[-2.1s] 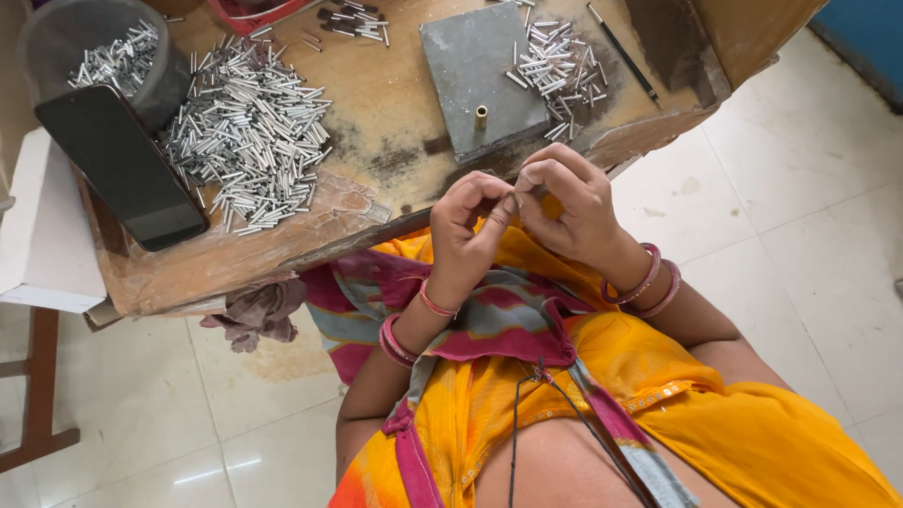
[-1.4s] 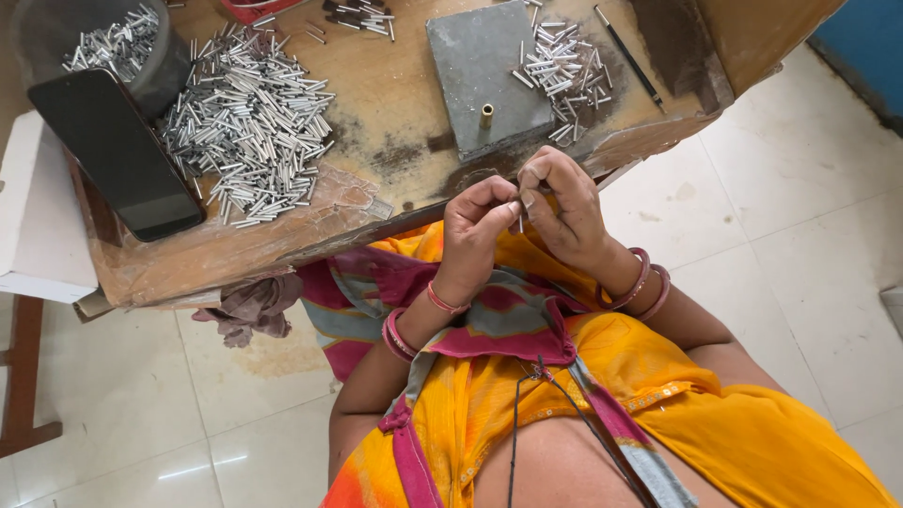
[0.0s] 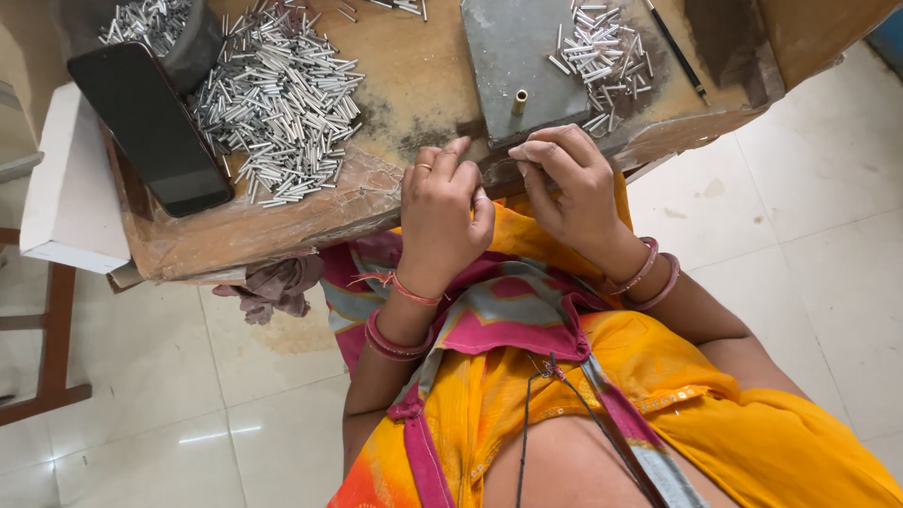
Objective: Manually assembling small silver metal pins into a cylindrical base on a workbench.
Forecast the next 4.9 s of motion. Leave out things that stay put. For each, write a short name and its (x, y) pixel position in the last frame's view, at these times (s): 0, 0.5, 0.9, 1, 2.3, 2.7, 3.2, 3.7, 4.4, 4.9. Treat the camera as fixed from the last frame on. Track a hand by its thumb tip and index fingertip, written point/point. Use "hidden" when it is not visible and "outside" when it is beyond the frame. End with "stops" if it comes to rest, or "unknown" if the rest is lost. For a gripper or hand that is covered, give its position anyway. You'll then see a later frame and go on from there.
small silver metal pin: (483, 202) (496, 193) (508, 185) (512, 187) (525, 196) hidden hidden hidden hidden hidden
small tuft of brown bristles: (471, 128) (471, 128) (471, 128) (471, 128) (471, 128) (471, 128) (471, 133) (471, 138) (506, 179) (524, 180)
left hand: (479, 194)/(473, 180) (480, 170)/(477, 156) (510, 185)/(501, 174) (513, 190)/(506, 188) (523, 193)/(512, 199) (483, 150)/(470, 103) (483, 132)/(478, 130) (450, 109)/(458, 105) (499, 181)/(501, 169) (511, 170)/(515, 176)
right hand: (525, 162)/(519, 149) (524, 169)/(521, 150) (531, 184)/(528, 177) (531, 188)/(529, 177) (535, 188)/(525, 174) (609, 74)/(612, 57) (534, 100)/(529, 83) (485, 156)/(470, 134) (514, 179)/(507, 176) (525, 175)/(525, 163)

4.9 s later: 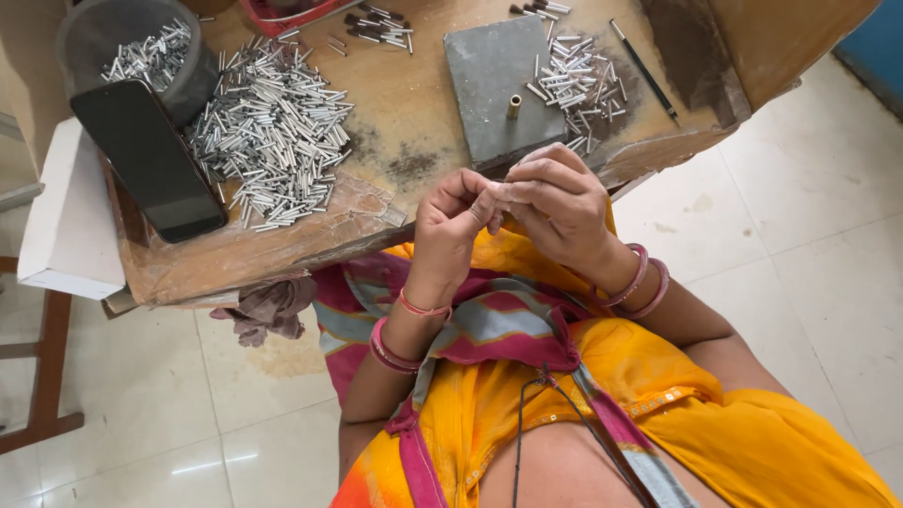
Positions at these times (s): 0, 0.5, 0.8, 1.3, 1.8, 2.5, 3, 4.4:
small brass cylinder: (514, 106) (511, 103) (497, 125) (505, 128) (500, 127) (499, 127) (495, 123) (506, 122)
small tuft of brown bristles: (498, 202) (523, 161) (532, 153) (509, 123) (503, 123) hidden hidden (490, 199)
left hand: (489, 193)/(493, 198) (522, 110)/(516, 90) (510, 130)/(493, 126) (509, 140)/(498, 130) (502, 139)/(496, 127) (507, 137)/(493, 129) (501, 136)/(493, 128) (483, 201)/(484, 201)
right hand: (501, 197)/(500, 187) (531, 162)/(528, 159) (538, 148)/(535, 146) (520, 113)/(516, 111) (518, 138)/(501, 95) (514, 148)/(505, 103) (507, 120)/(502, 98) (496, 209)/(494, 183)

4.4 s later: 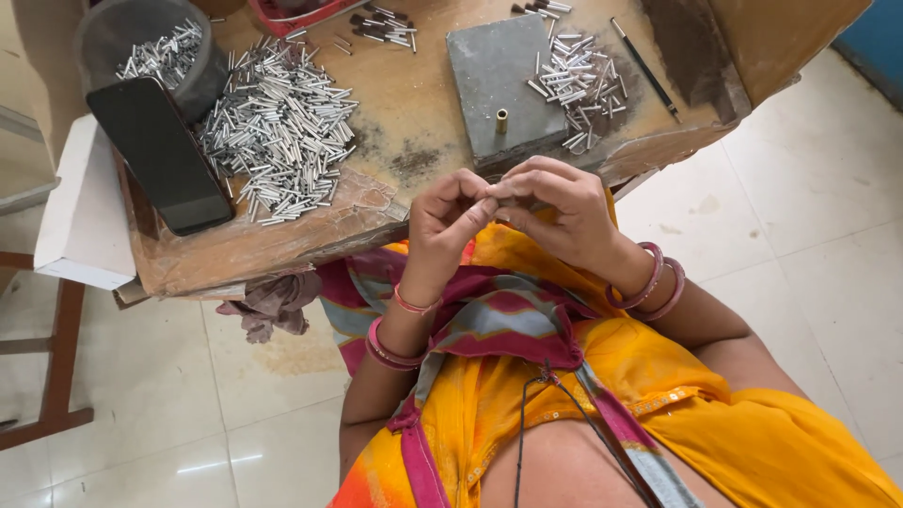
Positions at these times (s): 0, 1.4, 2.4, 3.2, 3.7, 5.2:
small tuft of brown bristles: (495, 199) (515, 185) hidden hidden hidden hidden
left hand: (488, 201)/(489, 201) (471, 178)/(474, 171) (510, 209)/(519, 199) (518, 209)/(506, 205) (517, 208)/(504, 207) (525, 215)/(515, 219)
right hand: (501, 209)/(499, 184) (519, 180)/(519, 179) (537, 209)/(525, 197) (551, 199)/(545, 194) (532, 205)/(529, 190) (535, 214)/(537, 202)

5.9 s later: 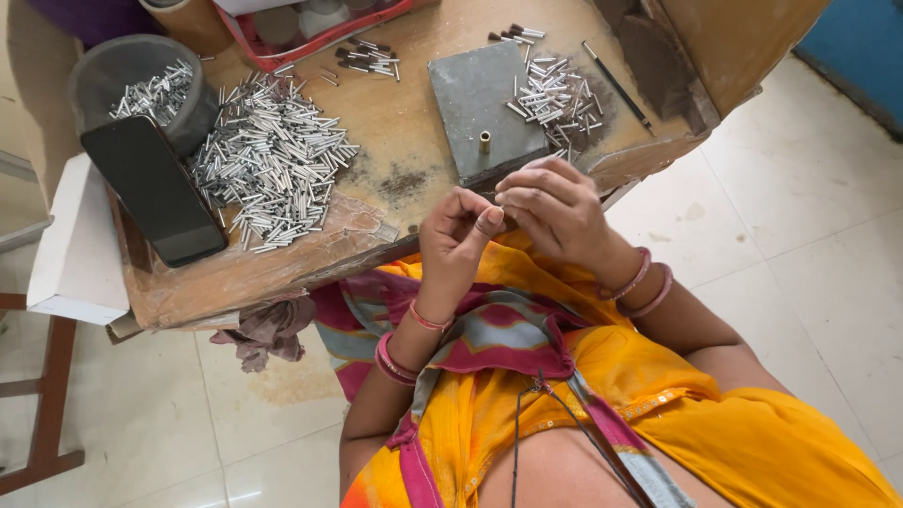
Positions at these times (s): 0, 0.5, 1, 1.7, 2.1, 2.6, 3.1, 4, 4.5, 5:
thick bundle of brown bristles: (657, 73) (657, 73) (657, 73) (657, 73) (657, 73) (631, 62) (617, 58) (667, 35) (717, 11) (410, 75)
left hand: (496, 212)/(489, 216) (400, 159)/(392, 169) (408, 160)/(402, 168) (467, 223)/(484, 202) (574, 180)/(596, 170) outside/(635, 22) (606, 70)/(600, 30) (631, 88)/(629, 45) (604, 109)/(649, 67) (323, 169)/(326, 163)
right hand: (511, 198)/(507, 191) (521, 103)/(518, 99) (517, 113)/(476, 99) (648, 206)/(631, 185) (699, 124)/(698, 48) (664, 102)/(627, 11) (636, 85)/(624, 40) unknown

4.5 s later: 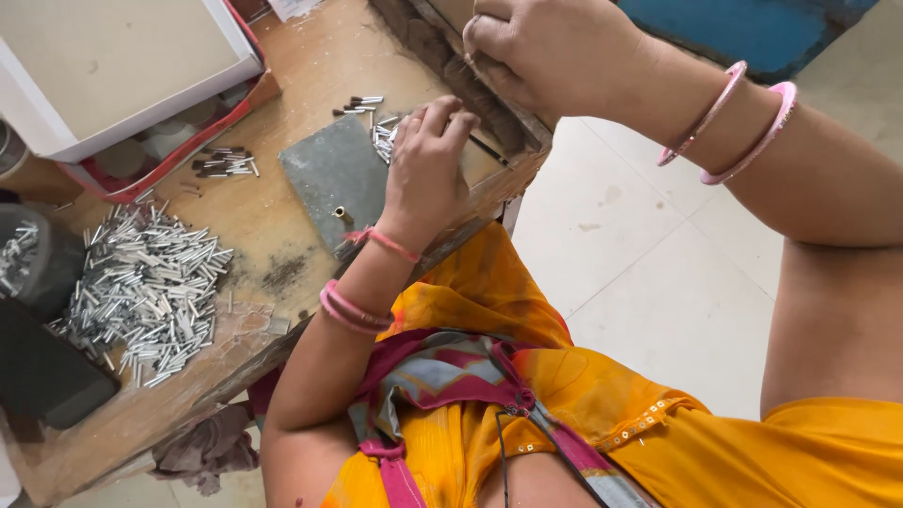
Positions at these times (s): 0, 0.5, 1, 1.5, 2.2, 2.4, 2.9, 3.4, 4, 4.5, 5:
thick bundle of brown bristles: (488, 68) (262, 183) (281, 242) (276, 240) (276, 246) (293, 243) (294, 232) (257, 255) (280, 228) (297, 235) (290, 238)
left hand: (449, 159)/(470, 116) (205, 292)/(204, 287) (225, 247)/(250, 220) (253, 266)/(266, 235) (250, 290)/(263, 247) (263, 298)/(268, 255) (183, 319)/(156, 318) (189, 329)/(175, 329) (193, 325)/(181, 328) (192, 293)/(192, 293) (221, 187)/(255, 172)
right hand: (488, 66)/(489, 47) (274, 191)/(268, 185) (291, 240)/(257, 217) (324, 230)/(318, 216) (308, 241)/(259, 207) (326, 261)/(256, 208) (308, 247)/(301, 209) (268, 237)/(221, 257) (294, 233)/(271, 221) (314, 245)/(294, 227) (296, 234)/(253, 211)

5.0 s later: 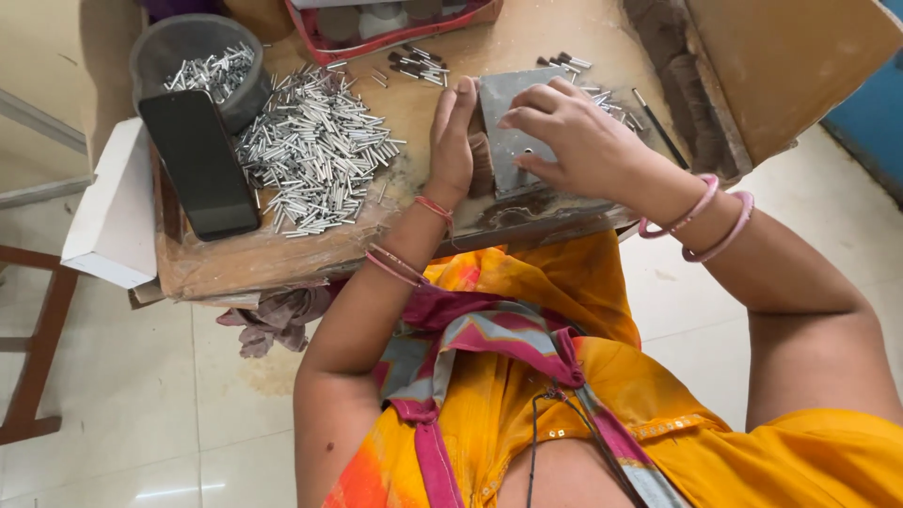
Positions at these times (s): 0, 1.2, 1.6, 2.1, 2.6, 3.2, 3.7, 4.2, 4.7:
thick bundle of brown bristles: (480, 164) (480, 179) (472, 178) (487, 164) (482, 166) (480, 167) (474, 168) (504, 137) (504, 137)
left hand: (460, 85)/(484, 86) (464, 146)/(464, 140) (482, 182)/(481, 151) (493, 168)/(481, 142) (462, 79)/(475, 70) (448, 85)/(471, 72) (466, 95)/(476, 93) (477, 133)/(477, 119) (471, 126)/(473, 99)
right hand: (522, 163)/(502, 122) (493, 188)/(486, 136) (494, 180)/(491, 162) (490, 101)/(486, 85) (482, 129)/(483, 120) (486, 147)/(486, 141) (492, 181)/(492, 173) outside outside

